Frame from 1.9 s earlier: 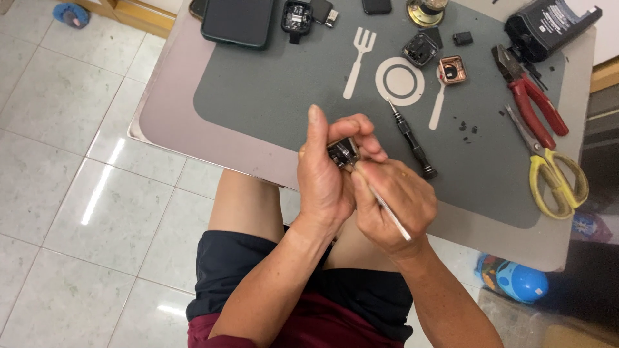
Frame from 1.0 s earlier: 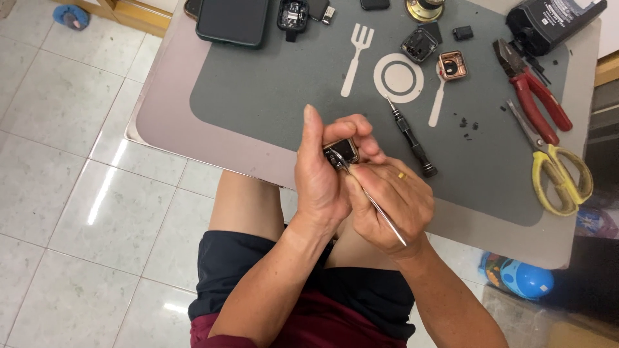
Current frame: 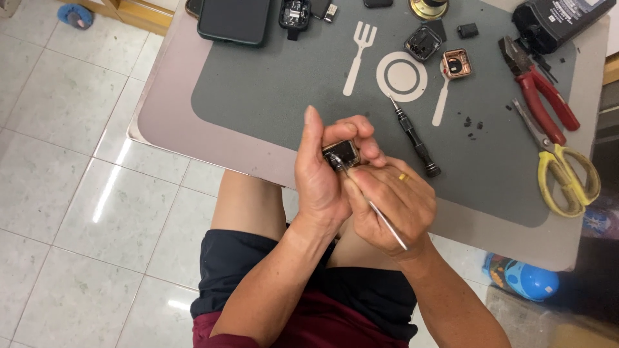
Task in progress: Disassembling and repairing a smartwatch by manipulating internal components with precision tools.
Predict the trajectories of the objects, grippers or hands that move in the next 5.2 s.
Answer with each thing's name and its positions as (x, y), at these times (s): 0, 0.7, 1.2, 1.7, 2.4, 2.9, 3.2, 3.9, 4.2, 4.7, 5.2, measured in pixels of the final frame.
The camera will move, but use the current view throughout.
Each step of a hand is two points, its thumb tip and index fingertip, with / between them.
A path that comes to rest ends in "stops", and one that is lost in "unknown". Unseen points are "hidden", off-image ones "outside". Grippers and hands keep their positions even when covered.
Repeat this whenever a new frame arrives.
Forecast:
silver metal tweezers: (374, 206) (375, 203) (378, 204) (375, 206) (373, 206) (382, 202) (383, 201) (387, 201) (375, 204) (388, 193) (401, 192)
left hand: (308, 117)/(352, 130) (308, 116)/(354, 128) (312, 113)/(356, 125) (313, 111)/(357, 124) (313, 111)/(356, 126) (317, 111)/(358, 126) (315, 111)/(357, 127) (315, 110)/(358, 124) (316, 108)/(357, 124) (313, 106)/(357, 119) (318, 88)/(377, 106)
right hand: (351, 173)/(352, 176) (352, 172)/(354, 178) (356, 168)/(356, 174) (354, 172)/(354, 176) (353, 174)/(354, 177) (360, 166)/(357, 173) (357, 170)/(358, 172) (365, 174)/(363, 174) (353, 177)/(353, 177) (368, 171)/(365, 172) (382, 174)/(381, 165)

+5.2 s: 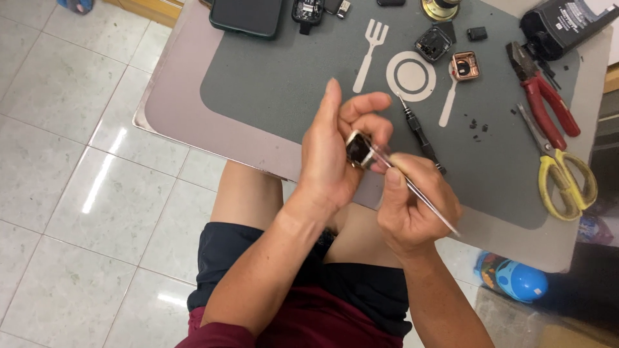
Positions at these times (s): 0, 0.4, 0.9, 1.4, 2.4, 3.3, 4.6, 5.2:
silver metal tweezers: (413, 189) (409, 188) (396, 191) (395, 193) (396, 191) (403, 189) (406, 190) (401, 192)
left hand: (332, 83)/(390, 103) (326, 71)/(390, 93) (330, 69)/(395, 93) (332, 69)/(396, 94) (330, 72)/(396, 93) (328, 74)/(395, 94) (329, 73)/(397, 95) (329, 72)/(401, 93)
right hand: (395, 170)/(393, 161) (392, 167)/(386, 161) (379, 168)/(374, 165) (377, 169)/(371, 167) (379, 165)/(373, 166) (384, 164)/(377, 167) (387, 167)/(381, 164) (383, 169)/(376, 174)

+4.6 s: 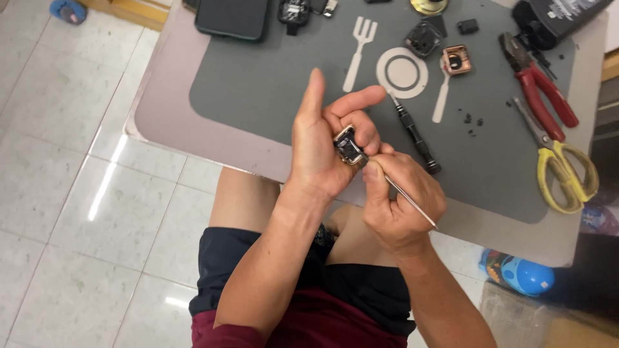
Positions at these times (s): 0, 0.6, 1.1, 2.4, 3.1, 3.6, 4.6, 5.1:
open gold smartwatch body: (349, 146) (351, 143) (351, 142) (345, 145) (350, 144) (340, 142) (323, 137) (317, 141)
silver metal tweezers: (397, 188) (394, 190) (392, 188) (387, 189) (431, 190) (512, 176) (352, 44) (351, 63)
left hand: (315, 73)/(385, 92) (315, 71)/(388, 89) (315, 70)/(387, 88) (313, 73)/(382, 91) (314, 72)/(385, 90) (399, 65)/(382, 70) (327, 148)/(332, 121) (316, 157)/(319, 111)
right hand: (376, 165)/(371, 162) (372, 167)/(366, 173) (374, 165)/(367, 172) (372, 164)/(366, 164) (410, 170)/(400, 166) (493, 148)/(501, 142) (364, 71)/(354, 61) (428, 154)/(424, 140)

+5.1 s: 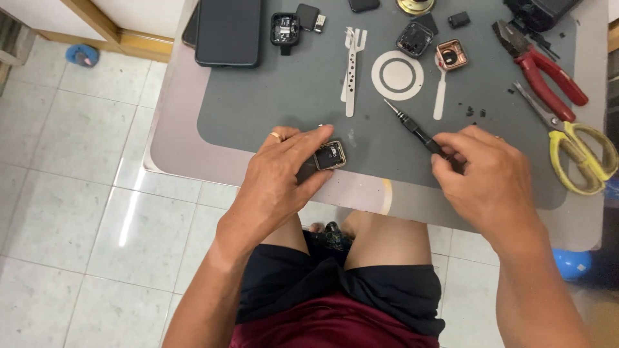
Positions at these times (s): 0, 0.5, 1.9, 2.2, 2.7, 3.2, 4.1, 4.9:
open gold smartwatch body: (330, 156) (366, 150) (370, 145) stops
black precision screwdriver: (424, 137) (517, 120) outside outside outside outside (464, 6) (447, 28)
left hand: (330, 171)/(329, 128) (367, 167)/(365, 117) (375, 161)/(370, 120) (376, 160)/(370, 120) (376, 157)/(368, 122) (374, 156)/(367, 122) (395, 79)/(386, 55) (354, 102)/(349, 101)
right hand: (443, 156)/(437, 141) (520, 114)/(521, 89) outside outside outside outside outside (442, 15)/outside

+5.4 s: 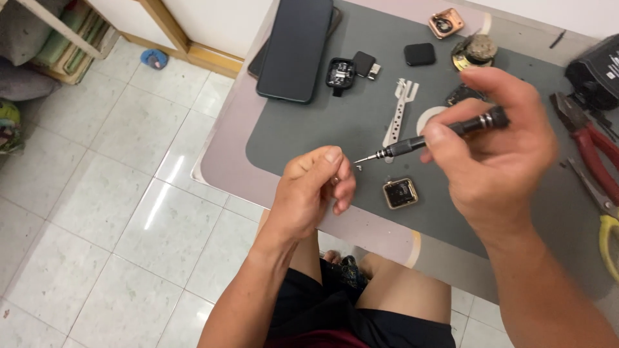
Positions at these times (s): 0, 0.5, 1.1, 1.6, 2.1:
black precision screwdriver: (430, 138) (413, 147) (411, 153) (410, 149) (473, 165)
left hand: (339, 151)/(341, 180) (333, 158)/(322, 185) (332, 157)/(323, 185) (318, 141)/(323, 183) (398, 216)/(374, 166)
right hand: (434, 121)/(464, 77) (416, 137)/(448, 94) (407, 145)/(444, 107) (406, 141)/(441, 102) (462, 152)/(479, 122)

